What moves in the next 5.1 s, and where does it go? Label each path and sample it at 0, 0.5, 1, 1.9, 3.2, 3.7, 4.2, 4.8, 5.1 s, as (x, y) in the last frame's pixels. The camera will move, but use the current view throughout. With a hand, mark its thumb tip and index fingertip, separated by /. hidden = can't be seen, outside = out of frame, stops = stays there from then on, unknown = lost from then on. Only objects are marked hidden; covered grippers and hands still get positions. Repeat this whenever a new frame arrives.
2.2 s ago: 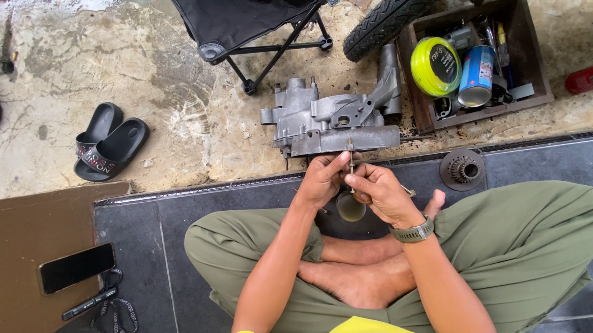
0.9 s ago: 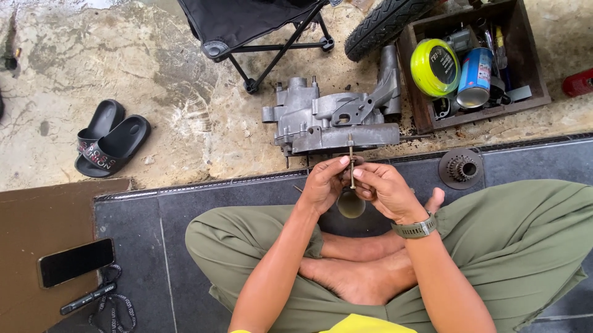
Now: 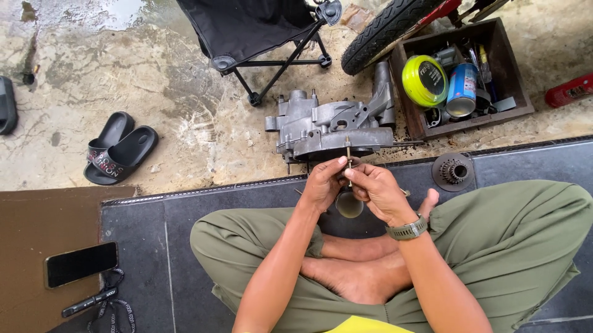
left hand: (344, 160)/(351, 158) (343, 162)/(348, 162) (347, 147)/(352, 151) stops

